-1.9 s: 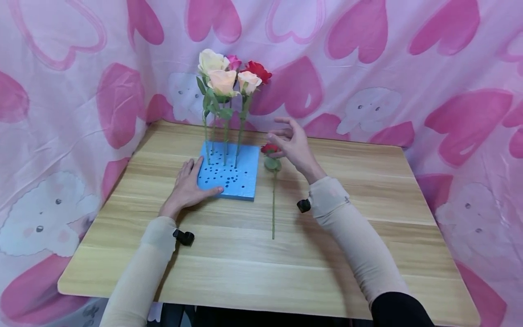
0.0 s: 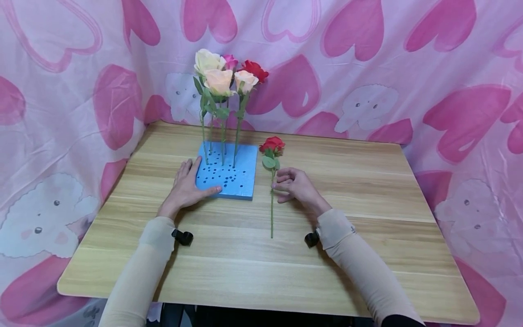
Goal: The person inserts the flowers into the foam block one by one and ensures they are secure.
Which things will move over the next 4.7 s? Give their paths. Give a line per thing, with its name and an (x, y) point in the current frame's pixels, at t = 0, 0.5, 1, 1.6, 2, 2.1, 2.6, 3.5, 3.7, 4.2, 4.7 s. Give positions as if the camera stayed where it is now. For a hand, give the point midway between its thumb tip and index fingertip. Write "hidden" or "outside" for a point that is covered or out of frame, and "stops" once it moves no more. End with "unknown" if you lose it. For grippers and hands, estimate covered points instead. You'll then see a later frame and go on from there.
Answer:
red rose with long green stem: (273, 178) (272, 179) (273, 178) (280, 166) (281, 155) (282, 152) (284, 133) (254, 114) (242, 114) (220, 113) (203, 117)
right hand: (275, 180) (272, 185) (272, 185) (279, 172) (280, 165) (280, 163) (280, 148) (250, 129) (240, 129) (218, 127) (201, 130)

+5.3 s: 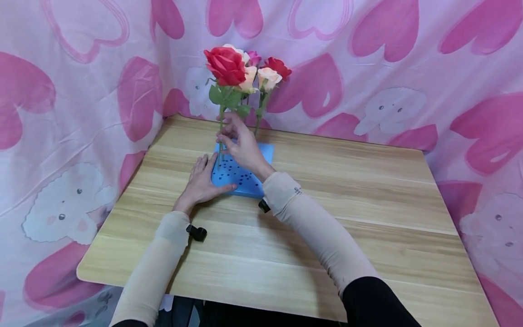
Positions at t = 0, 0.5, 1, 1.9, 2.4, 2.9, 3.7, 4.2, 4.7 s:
red rose with long green stem: (222, 113) (222, 111) (219, 112) (219, 114) (215, 113) stops
right hand: (217, 126) (216, 126) (214, 128) (213, 133) (210, 136) (209, 138) (209, 146) stops

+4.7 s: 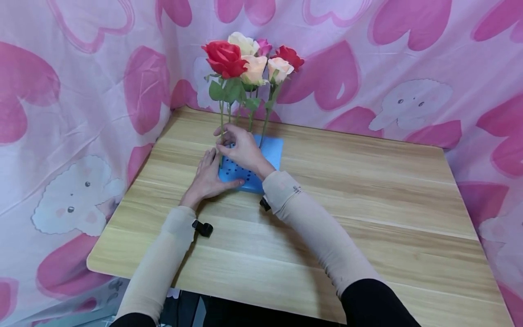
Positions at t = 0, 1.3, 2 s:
right hand: (215, 140) (224, 134) unknown

